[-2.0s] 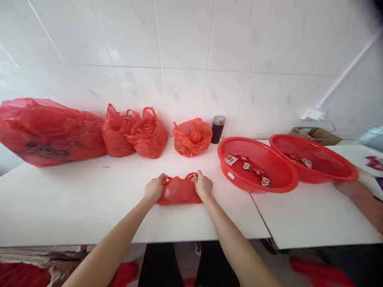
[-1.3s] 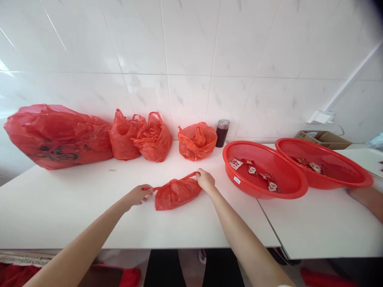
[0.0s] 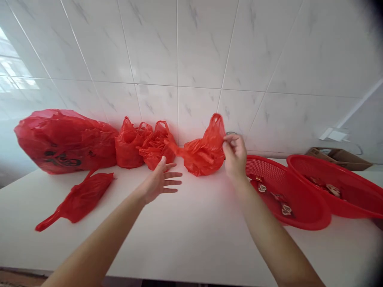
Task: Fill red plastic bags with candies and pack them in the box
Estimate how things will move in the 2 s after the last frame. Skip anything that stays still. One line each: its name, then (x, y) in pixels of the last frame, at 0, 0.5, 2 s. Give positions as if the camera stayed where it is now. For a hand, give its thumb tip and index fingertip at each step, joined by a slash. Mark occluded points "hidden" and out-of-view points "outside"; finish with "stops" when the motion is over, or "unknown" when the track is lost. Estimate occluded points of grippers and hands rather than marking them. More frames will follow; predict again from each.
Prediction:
red plastic bag: (206, 146) (154, 203) (189, 242)
left hand: (165, 158)/(177, 165) (148, 198)/(147, 198) (165, 215)/(165, 222)
right hand: (225, 144)/(223, 141) (277, 203)/(279, 203) (238, 213)/(230, 219)

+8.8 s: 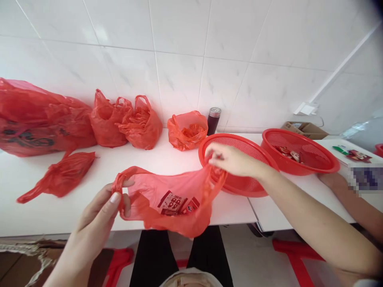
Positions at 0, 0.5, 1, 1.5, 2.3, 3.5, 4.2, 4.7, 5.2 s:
red plastic bag: (172, 202) (168, 191) (170, 200) (151, 186) (158, 202) (161, 184) (159, 181) (162, 179) (96, 171)
right hand: (212, 160)/(209, 158) (209, 133)/(206, 121) (145, 150)/(134, 150) (168, 160)/(165, 158) (179, 155)/(178, 163) (178, 163)/(179, 165) (184, 161)/(183, 162) (186, 157)/(185, 159) (183, 158)/(184, 158)

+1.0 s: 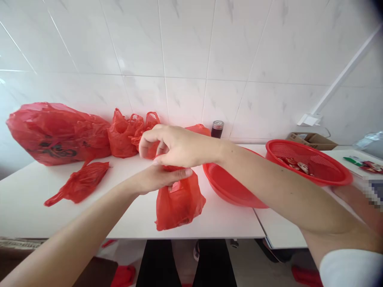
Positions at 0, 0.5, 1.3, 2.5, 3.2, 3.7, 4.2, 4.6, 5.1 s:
red plastic bag: (178, 199) (162, 189) (166, 207) (168, 193) (165, 190) (169, 188) (111, 179) (102, 178) (102, 178)
left hand: (190, 169)/(187, 176) (166, 151)/(170, 160) (158, 183)/(166, 183) (160, 181)/(157, 180) (149, 185)/(144, 186) (164, 174)/(162, 170) (106, 171)/(102, 169) (141, 171)/(142, 167) (182, 179)/(184, 174)
right hand: (159, 158)/(151, 158) (177, 167)/(174, 165) (185, 164)/(184, 171) (184, 173)/(185, 174) (189, 170)/(189, 172) (192, 167)/(191, 169) (189, 168)/(189, 168) (192, 165)/(190, 165) (189, 143)/(191, 140)

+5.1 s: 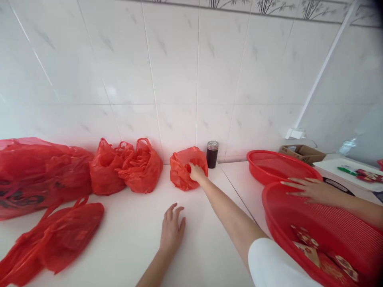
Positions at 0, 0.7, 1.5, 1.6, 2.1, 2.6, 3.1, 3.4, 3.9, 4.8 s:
red plastic bag: (189, 171) (183, 166) (170, 276) (168, 285) outside (167, 270) outside (170, 282) (186, 256) (184, 249)
red plastic basket: (326, 235) (326, 235) (291, 217) (286, 218) (245, 188) stops
left hand: (182, 218)/(184, 209) (177, 187)/(179, 184) (161, 273)/(161, 271) (159, 279)/(159, 277) (165, 282)/(172, 276) (148, 266)/(157, 267) (152, 278)/(160, 273) (118, 273)/(124, 268) (159, 267)/(164, 255) (134, 260)/(140, 246)
right hand: (186, 169)/(188, 166) (195, 160)/(194, 159) (295, 265)/(280, 243) (286, 253)/(270, 236) (191, 282)/(187, 274) (213, 281)/(204, 277) outside (205, 269)/(200, 258) (204, 264)/(195, 231) (225, 253)/(207, 222)

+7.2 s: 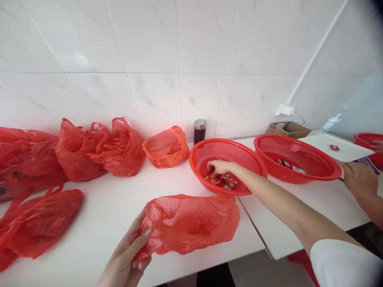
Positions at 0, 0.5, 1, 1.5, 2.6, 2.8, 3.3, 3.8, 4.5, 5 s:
red plastic bag: (190, 224) (191, 224) (191, 224) (190, 224) (186, 236) (185, 237) (186, 234) (183, 232) (174, 227) (164, 231)
tan and red snack packet: (211, 172) (210, 174) (210, 173) (217, 166) (186, 231) (187, 233) (188, 231) (187, 231) (186, 231) (182, 234)
handful of red wrapped candies: (226, 180) (226, 180) (226, 180) (226, 180) (226, 180) (215, 180) (217, 170) (175, 225) (162, 230) (156, 236)
small red and white candy: hidden hidden hidden hidden hidden hidden (226, 187) (226, 187) (218, 179) (156, 233)
left hand: (154, 228)/(150, 211) (153, 230)/(150, 210) (152, 232)/(149, 212) (153, 232)/(149, 212) (152, 250)/(147, 219) (151, 248)/(145, 219) (152, 243)/(145, 216) (157, 237)/(149, 208) (124, 233)/(125, 212) (117, 235)/(115, 213)
right hand: (212, 178)/(209, 171) (211, 186)/(208, 175) (213, 186)/(209, 177) (217, 168)/(215, 164) (212, 179)/(209, 162) (224, 191)/(212, 171) (221, 176)/(213, 166) (187, 230)/(175, 214) (222, 184)/(222, 179) (182, 219)/(173, 213)

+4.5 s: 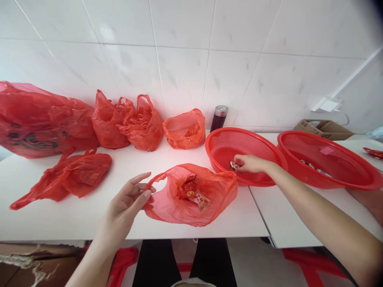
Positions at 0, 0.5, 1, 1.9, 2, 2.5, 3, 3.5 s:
red plastic bag: (190, 195) (183, 196) (180, 196) (161, 192) (157, 194) (152, 216) (167, 197) (171, 191)
handful of red wrapped candies: (188, 189) (185, 191) (172, 193) hidden hidden hidden hidden hidden
small red and white candy: (235, 165) (178, 194) (176, 194) hidden hidden hidden hidden hidden
left hand: (150, 189)/(150, 175) (146, 188)/(143, 173) (144, 192)/(141, 175) (121, 134)/(135, 113) (158, 153)/(164, 126) (160, 142)/(165, 165) (157, 165)/(168, 164) (143, 191)/(147, 201)
right hand: (237, 171)/(237, 167) (196, 192)/(188, 186) (212, 182)/(206, 174) (184, 120)/(183, 117) (166, 123)/(164, 120) (167, 157)/(171, 158) (169, 158)/(159, 157) (194, 159)/(193, 165)

